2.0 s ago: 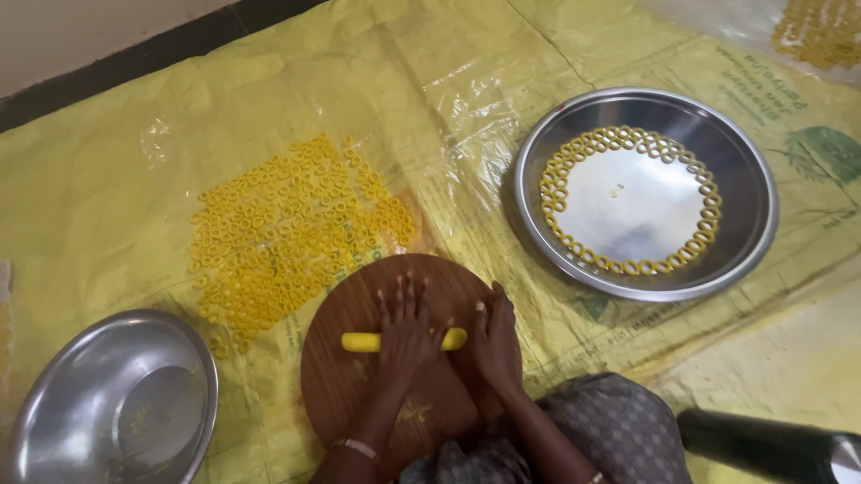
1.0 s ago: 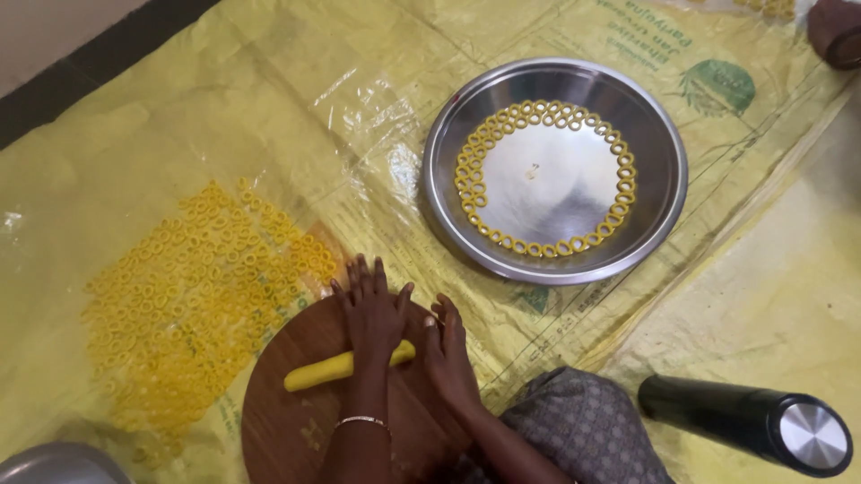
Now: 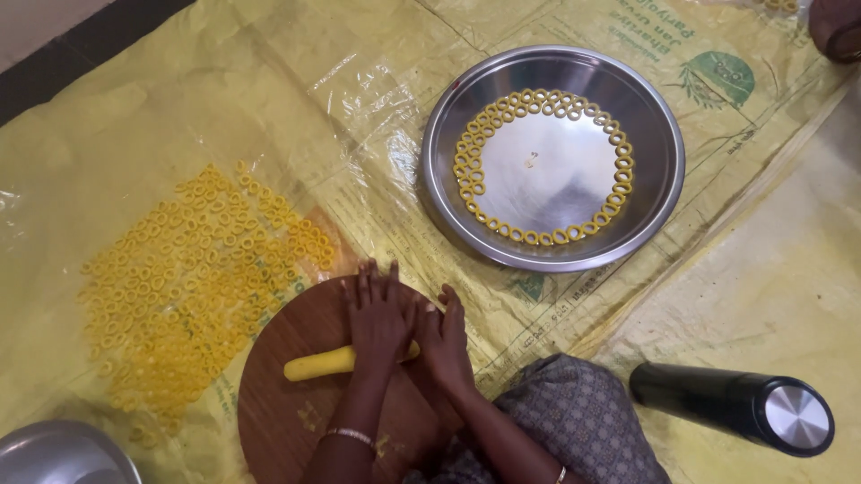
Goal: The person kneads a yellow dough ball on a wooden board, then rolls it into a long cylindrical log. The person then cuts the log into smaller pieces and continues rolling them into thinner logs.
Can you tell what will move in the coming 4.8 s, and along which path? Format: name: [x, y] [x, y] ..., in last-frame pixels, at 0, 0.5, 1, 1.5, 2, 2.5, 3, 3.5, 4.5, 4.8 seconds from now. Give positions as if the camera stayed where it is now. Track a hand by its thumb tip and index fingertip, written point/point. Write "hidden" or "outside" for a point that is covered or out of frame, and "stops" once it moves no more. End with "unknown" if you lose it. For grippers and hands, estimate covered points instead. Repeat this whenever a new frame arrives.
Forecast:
yellow dough log: [350, 359] [361, 394] [369, 364] [373, 360] [378, 420] [378, 355] [384, 412] [383, 365] [394, 425] [377, 381]
left hand: [415, 295]/[389, 260] [434, 371]/[415, 330] [436, 331]/[433, 289] [433, 310]/[408, 284] [440, 430]/[412, 389] [403, 286]/[380, 256] [429, 408]/[391, 369] [414, 327]/[381, 290] [399, 435]/[359, 396] [392, 367]/[344, 330]
right hand: [431, 309]/[445, 290] [441, 306]/[452, 285] [451, 302]/[459, 283] [456, 302]/[462, 285] [461, 301]/[466, 283] [457, 303]/[462, 287] [458, 305]/[461, 286] [456, 300]/[462, 281] [427, 362]/[437, 318] [411, 359]/[422, 314]

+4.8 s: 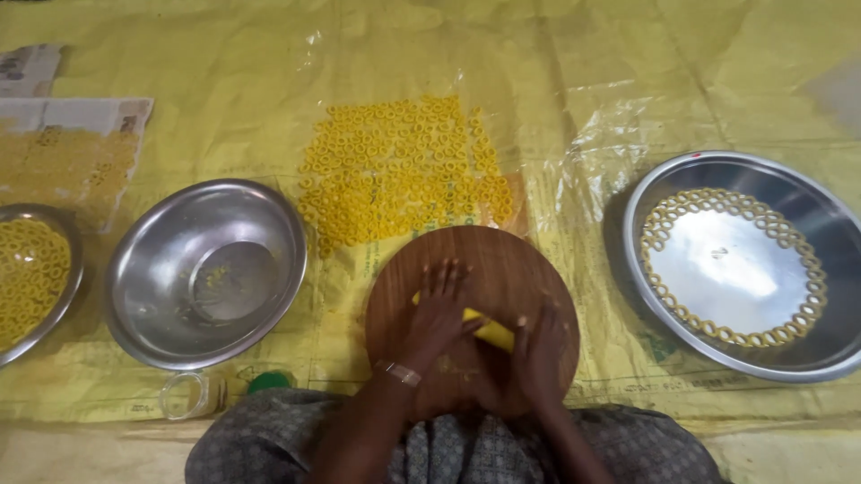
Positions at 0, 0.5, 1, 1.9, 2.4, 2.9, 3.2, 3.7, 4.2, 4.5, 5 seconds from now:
yellow dough log: [474, 321] [479, 299] [490, 325] [486, 259] [484, 321] [486, 298] [484, 265] [477, 342] [471, 304] [468, 287] [469, 359]
left hand: [485, 321]/[467, 269] [497, 245]/[475, 216] [481, 350]/[468, 306] [419, 375]/[404, 320] [418, 370]/[405, 312] [424, 368]/[410, 321] [424, 355]/[421, 332] [411, 356]/[415, 335] [424, 344]/[419, 333] [421, 330]/[417, 327] [398, 346]/[371, 302]
right hand: [521, 320]/[548, 294] [500, 328]/[522, 295] [502, 340]/[516, 305] [505, 227]/[515, 197] [508, 352]/[520, 307] [471, 290]/[479, 256] [473, 226]/[487, 197] [480, 382]/[474, 346] [430, 287]/[426, 255] [432, 254]/[433, 225] [446, 401]/[435, 368]

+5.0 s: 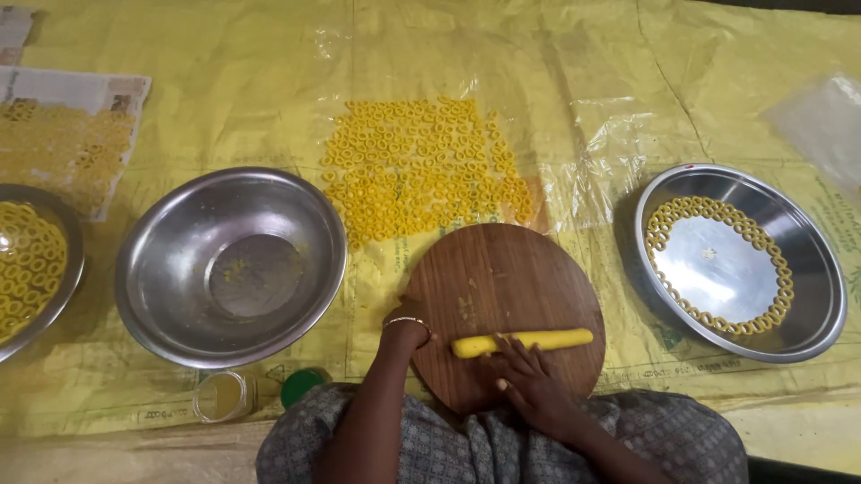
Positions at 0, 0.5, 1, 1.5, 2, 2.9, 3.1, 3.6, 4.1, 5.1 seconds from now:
yellow dough log: [522, 342] [508, 276] [515, 313] [513, 306] [498, 270] [499, 284] [489, 272] [509, 332] [503, 300] [503, 336]
left hand: [431, 335]/[398, 293] [423, 320]/[413, 310] [422, 313]/[414, 314] [431, 318]/[407, 304] [423, 312]/[418, 312] [435, 294]/[417, 289] [430, 295]/[415, 269] [425, 310]/[424, 310] [435, 292]/[427, 283] [430, 300]/[428, 301]
right hand: [502, 381]/[487, 352] [448, 240]/[450, 211] [451, 325]/[447, 290] [445, 307]/[441, 275] [445, 225]/[454, 202] [424, 276]/[420, 245] [420, 243]/[420, 213] [441, 367]/[436, 329] [435, 307]/[434, 265] [469, 361]/[464, 324]

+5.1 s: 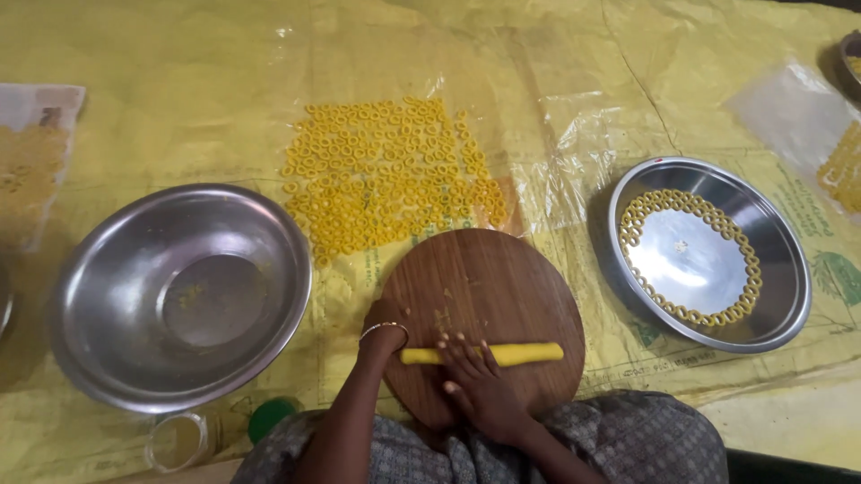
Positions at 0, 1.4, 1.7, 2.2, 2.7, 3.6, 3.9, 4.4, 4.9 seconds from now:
yellow dough log: [482, 355] [481, 305] [479, 272] [483, 328] [476, 281] [483, 335] [478, 294] [479, 290] [478, 328]
left hand: [404, 315]/[403, 316] [398, 325]/[370, 304] [405, 325]/[373, 298] [410, 340]/[380, 298] [403, 330]/[369, 296] [411, 340]/[373, 287] [405, 316]/[373, 308] [409, 326]/[374, 302] [413, 340]/[376, 289]
right hand: [448, 384]/[440, 344] [458, 305]/[461, 269] [455, 236]/[464, 204] [487, 343]/[477, 315] [475, 257]/[476, 227] [534, 359]/[516, 333] [501, 285]/[499, 255] [504, 281]/[516, 251] [561, 334]/[547, 313]

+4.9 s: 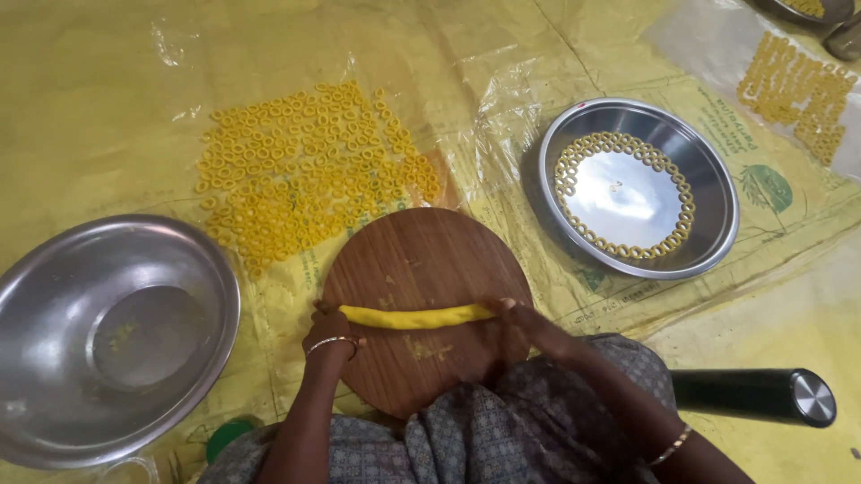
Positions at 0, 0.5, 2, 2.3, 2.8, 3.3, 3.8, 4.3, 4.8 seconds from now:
yellow dough log: [420, 319] [414, 251] [409, 301] [423, 315] [410, 251] [411, 303] [419, 284] [417, 286] [419, 322]
left hand: [360, 343]/[313, 298] [360, 350]/[311, 304] [353, 342]/[323, 316] [347, 330]/[315, 312] [347, 333]/[309, 310] [341, 321]/[333, 269] [356, 341]/[311, 301] [356, 343]/[308, 301] [387, 324]/[387, 296]
right hand: [502, 309]/[487, 289] [441, 216]/[441, 185] [477, 299]/[482, 262] [501, 321]/[497, 286] [450, 220]/[453, 186] [474, 299]/[476, 263] [429, 271]/[418, 241] [427, 274]/[426, 240] [450, 349]/[436, 322]

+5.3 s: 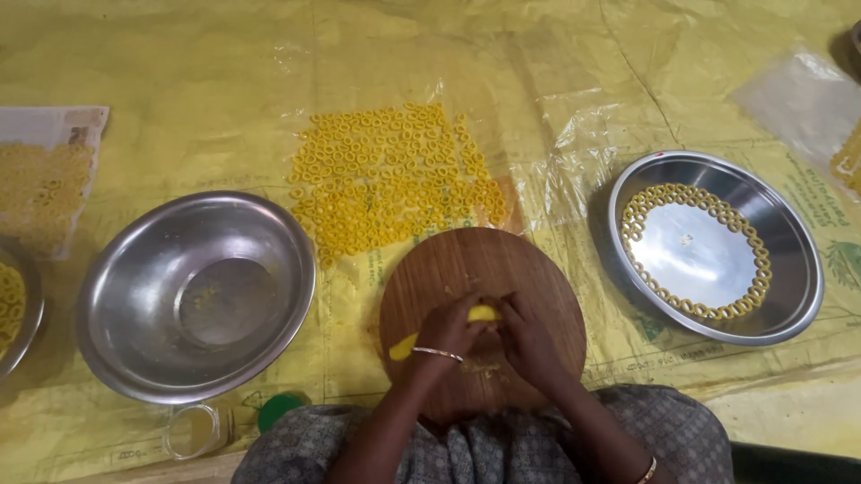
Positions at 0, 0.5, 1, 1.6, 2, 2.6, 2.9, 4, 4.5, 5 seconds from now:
yellow dough log: [476, 313] [446, 292] [477, 289] [511, 316] [508, 300] [504, 331] [492, 333] [499, 332] [485, 276] [496, 344]
yellow dough piece: hidden hidden [389, 273] [242, 320] stops
left hand: [484, 327]/[480, 297] [452, 307]/[440, 285] [391, 284]/[391, 268] [352, 299]/[335, 272] [393, 343]/[372, 301] [390, 332]/[387, 343] [540, 451]/[524, 453] [404, 356]/[394, 348] [412, 360]/[390, 332] [413, 364]/[377, 326]
right hand: [497, 331]/[489, 303] [463, 299]/[459, 284] [489, 275]/[485, 265] [488, 339]/[478, 320] [440, 312]/[439, 274] [445, 338]/[444, 306] [544, 296]/[517, 289] [460, 357]/[460, 324] [422, 265]/[420, 234] [457, 387]/[449, 349]

